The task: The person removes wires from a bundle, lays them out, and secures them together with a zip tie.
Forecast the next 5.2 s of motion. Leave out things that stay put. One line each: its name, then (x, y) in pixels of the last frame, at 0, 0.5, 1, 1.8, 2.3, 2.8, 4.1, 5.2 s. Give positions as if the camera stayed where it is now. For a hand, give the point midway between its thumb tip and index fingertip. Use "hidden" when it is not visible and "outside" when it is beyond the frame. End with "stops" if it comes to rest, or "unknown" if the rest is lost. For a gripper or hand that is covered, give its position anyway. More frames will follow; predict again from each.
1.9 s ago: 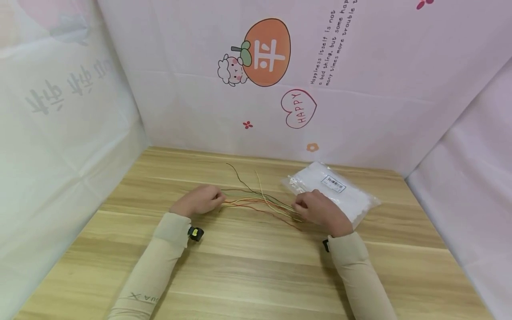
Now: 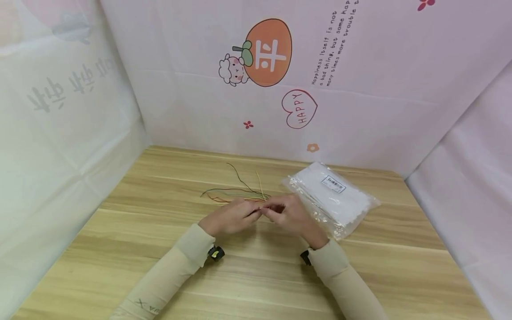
thin brown wire: (259, 209) (254, 209) (253, 209) (261, 207) (263, 200) (262, 198) (261, 197) (258, 198)
left hand: (269, 213) (265, 222) (267, 221) (253, 217) (249, 210) (243, 200) (228, 193) (218, 193)
right hand: (266, 212) (268, 220) (270, 218) (288, 204) (302, 199) (306, 198) stops

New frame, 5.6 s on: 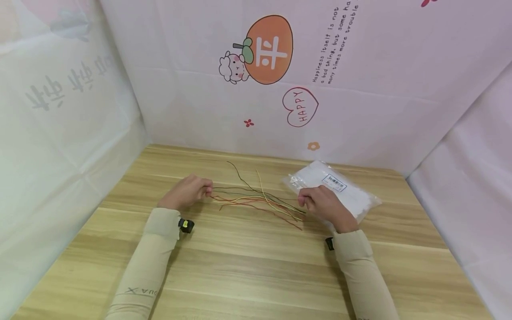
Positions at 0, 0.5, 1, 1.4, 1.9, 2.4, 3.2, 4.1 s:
left hand: (212, 193) (217, 196) (235, 185) (261, 193) (251, 198) (253, 199) (255, 202) (261, 200)
right hand: (310, 201) (302, 207) (308, 207) (311, 204) (316, 201) (322, 196) (326, 199) (329, 193)

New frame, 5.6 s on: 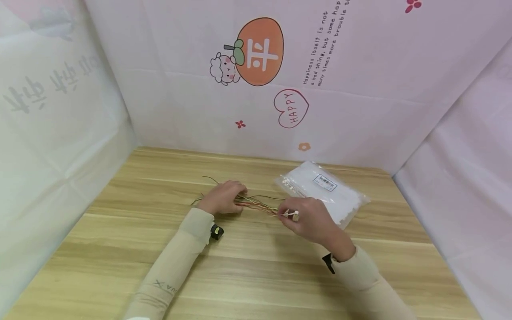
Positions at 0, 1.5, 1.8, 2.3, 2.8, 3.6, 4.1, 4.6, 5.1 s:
white zip tie: (286, 214) (262, 211) (261, 210) (257, 206) (257, 206) (256, 206) (257, 204) (256, 211) (255, 212)
left hand: (250, 201) (253, 203) (253, 197) (255, 193) (256, 191) (257, 190) (256, 193) (259, 191) (260, 187)
right hand: (284, 217) (269, 217) (265, 215) (262, 216) (262, 217) (262, 217) (261, 217) (263, 227) (261, 213)

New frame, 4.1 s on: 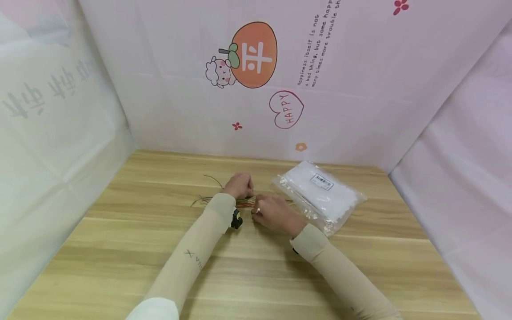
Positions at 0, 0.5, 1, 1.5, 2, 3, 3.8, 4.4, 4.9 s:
left hand: (254, 193) (257, 191) (257, 188) (261, 185) (262, 186) (262, 188) (262, 183) (263, 191) (264, 190)
right hand: (259, 216) (260, 226) (258, 213) (259, 194) (263, 189) (261, 190) (261, 189) stops

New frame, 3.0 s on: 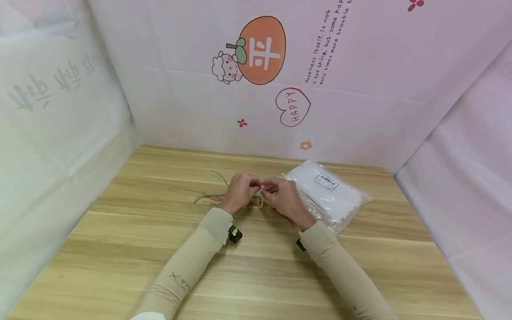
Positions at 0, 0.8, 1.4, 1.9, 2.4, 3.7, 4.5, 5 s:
left hand: (267, 186) (267, 181) (268, 189) (269, 189) (270, 191) (270, 191) (267, 198) (266, 203)

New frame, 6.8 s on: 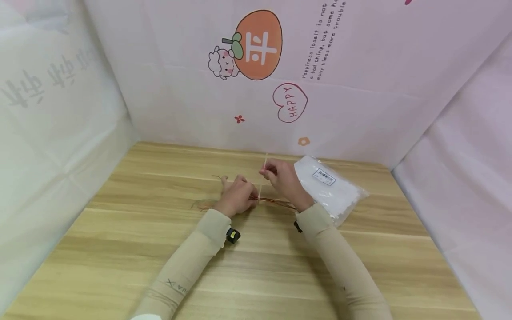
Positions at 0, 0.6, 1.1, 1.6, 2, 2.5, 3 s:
bundle of colored wires: (258, 198) (256, 190) (253, 190) stops
white zip tie: (262, 178) (258, 168) (251, 179) (257, 181) stops
left hand: (263, 202) (258, 194) (253, 195) (237, 195) (232, 196) (223, 195) (217, 192)
right hand: (266, 172) (270, 193) (265, 194) (274, 194) (277, 196) (280, 195) (283, 194)

